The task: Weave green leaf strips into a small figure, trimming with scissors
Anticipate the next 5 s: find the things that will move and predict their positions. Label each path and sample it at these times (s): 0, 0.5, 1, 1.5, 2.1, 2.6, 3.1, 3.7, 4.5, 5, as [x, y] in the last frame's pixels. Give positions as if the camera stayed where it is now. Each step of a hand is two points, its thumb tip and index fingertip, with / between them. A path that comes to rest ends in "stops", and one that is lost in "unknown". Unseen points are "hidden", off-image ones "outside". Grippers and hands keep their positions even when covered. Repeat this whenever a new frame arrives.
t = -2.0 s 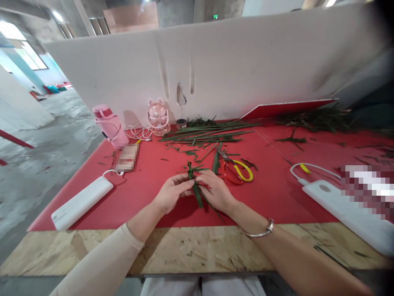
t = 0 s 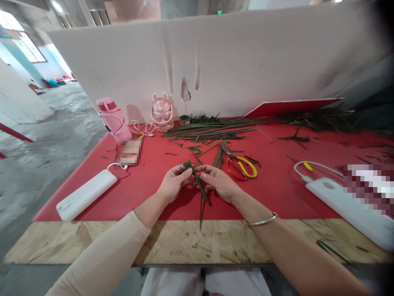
woven green leaf figure: [195, 175] [195, 173] [199, 166] [191, 168] [197, 170] [197, 171] [202, 175] [197, 172] [194, 171] [193, 172]
left hand: [192, 170]/[190, 171] [191, 169]/[191, 171] [192, 169]/[193, 171] [196, 171]/[197, 177] [201, 175]/[202, 179] [200, 176]/[201, 177] [203, 180]/[207, 177] [201, 176]/[201, 172] [198, 173]/[196, 171] [196, 172]/[194, 169]
right hand: [200, 172]/[198, 170] [200, 180]/[198, 171] [201, 173]/[203, 167] [199, 177]/[201, 165] [201, 170]/[202, 173] [210, 162]/[204, 173] [206, 176]/[207, 178] [203, 174]/[204, 169] [200, 174]/[199, 175] [204, 180]/[201, 175]

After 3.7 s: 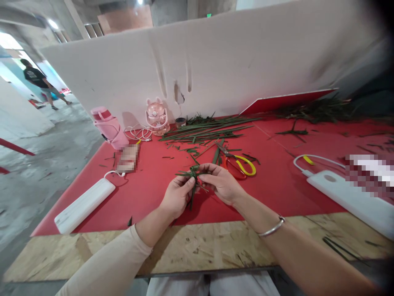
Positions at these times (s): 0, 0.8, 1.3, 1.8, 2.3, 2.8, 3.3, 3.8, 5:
woven green leaf figure: [193, 175] [190, 174] [189, 175] [196, 180] [199, 181] [200, 182] [202, 183] [198, 180] [193, 178]
left hand: [197, 179]/[197, 175] [193, 176]/[193, 174] [192, 175]/[191, 172] [197, 182]/[196, 180] [201, 183]/[201, 182] [202, 185]/[204, 181] [203, 188]/[205, 183] [203, 185]/[201, 184] [193, 176]/[192, 185]
right hand: [199, 177]/[201, 171] [196, 177]/[195, 178] [200, 183]/[198, 178] [204, 184]/[200, 173] [203, 184]/[201, 182] [206, 186]/[202, 187] [202, 190]/[201, 181] [199, 186]/[200, 180] [199, 190]/[199, 173]

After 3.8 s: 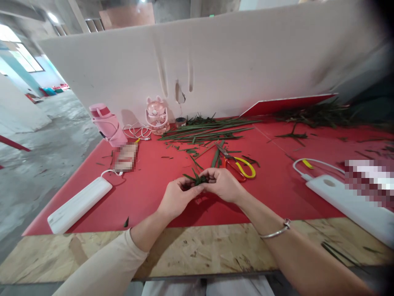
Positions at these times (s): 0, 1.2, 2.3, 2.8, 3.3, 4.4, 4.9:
woven green leaf figure: [198, 181] [192, 179] [195, 180] [185, 171] [177, 167] [170, 162] [169, 163]
red and yellow handled scissors: [233, 162] [233, 162] [233, 162] [229, 158] [225, 155] [199, 194] [211, 181]
left hand: [202, 186]/[200, 185] [192, 176]/[191, 186] [195, 181]/[194, 182] [181, 170]/[181, 169] [176, 165]/[179, 164] [175, 165]/[173, 166] [172, 161]/[171, 165]
right hand: [198, 187]/[199, 180] [198, 191]/[198, 174] [201, 176]/[202, 169] [229, 162]/[232, 157] [222, 159]/[227, 155] [196, 187]/[195, 197] [200, 187]/[206, 192]

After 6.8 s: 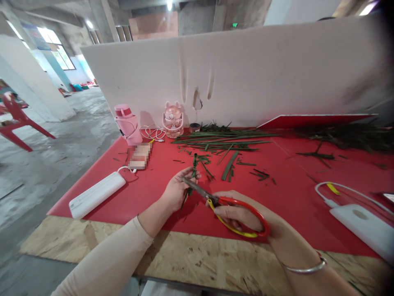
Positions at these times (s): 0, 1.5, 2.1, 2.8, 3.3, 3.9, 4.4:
woven green leaf figure: [193, 171] [204, 185] [204, 187] [208, 187] [209, 194] [208, 194] [210, 189]
red and yellow handled scissors: [222, 205] [242, 178] stops
left hand: [196, 180]/[192, 169] [193, 174]/[196, 180] [202, 184]/[201, 183] [202, 183]/[199, 185] [210, 191]/[207, 193] [211, 191]/[208, 193] [201, 181]/[199, 182]
right hand: [215, 212]/[218, 218] [210, 189]/[211, 196] [213, 189]/[205, 187] [232, 176]/[229, 167] [209, 186]/[207, 190] [208, 186]/[209, 193] [218, 183]/[216, 182]

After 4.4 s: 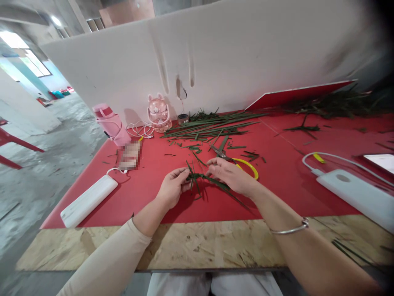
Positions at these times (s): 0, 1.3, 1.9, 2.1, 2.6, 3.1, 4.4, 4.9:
woven green leaf figure: [201, 177] [188, 160] [189, 166] [188, 165] [189, 166] [192, 166] [186, 164] [190, 164]
left hand: [191, 170]/[190, 172] [193, 161]/[187, 164] [188, 161]/[191, 160] [187, 160]/[189, 167] [190, 162]/[191, 168] [190, 162]/[192, 165] [186, 159]/[186, 164] [192, 164]/[186, 165]
right hand: [207, 170]/[206, 169] [224, 153]/[222, 157] [204, 179]/[201, 166] [206, 177]/[206, 160] [212, 169]/[211, 160] [203, 174]/[208, 184] [206, 173]/[202, 161] [204, 173]/[204, 178]

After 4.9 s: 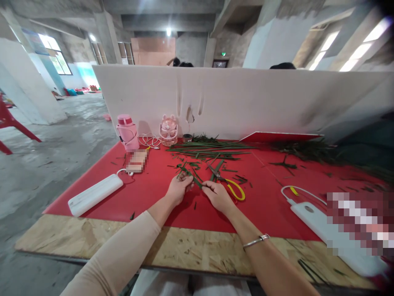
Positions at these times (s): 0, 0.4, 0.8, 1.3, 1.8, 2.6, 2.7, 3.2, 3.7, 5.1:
woven green leaf figure: [191, 177] [190, 177] [189, 176] [201, 177] [203, 177] [209, 180] [211, 180] [211, 184] [190, 173] [195, 170]
left hand: [194, 176]/[187, 177] [191, 174]/[190, 177] [192, 175]/[190, 178] [202, 182]/[197, 188] [201, 179]/[196, 189] [205, 185]/[202, 191] [208, 189]/[206, 190] [212, 199]/[208, 194] [196, 177]/[195, 178] [192, 174]/[191, 170]
right hand: [202, 187]/[201, 191] [200, 190]/[199, 195] [191, 197]/[194, 201] [202, 185]/[198, 181] [206, 180]/[202, 178] [206, 184]/[203, 182] [207, 182]/[204, 181] [205, 181]/[204, 184] [197, 188]/[200, 185] [195, 169]/[197, 168]

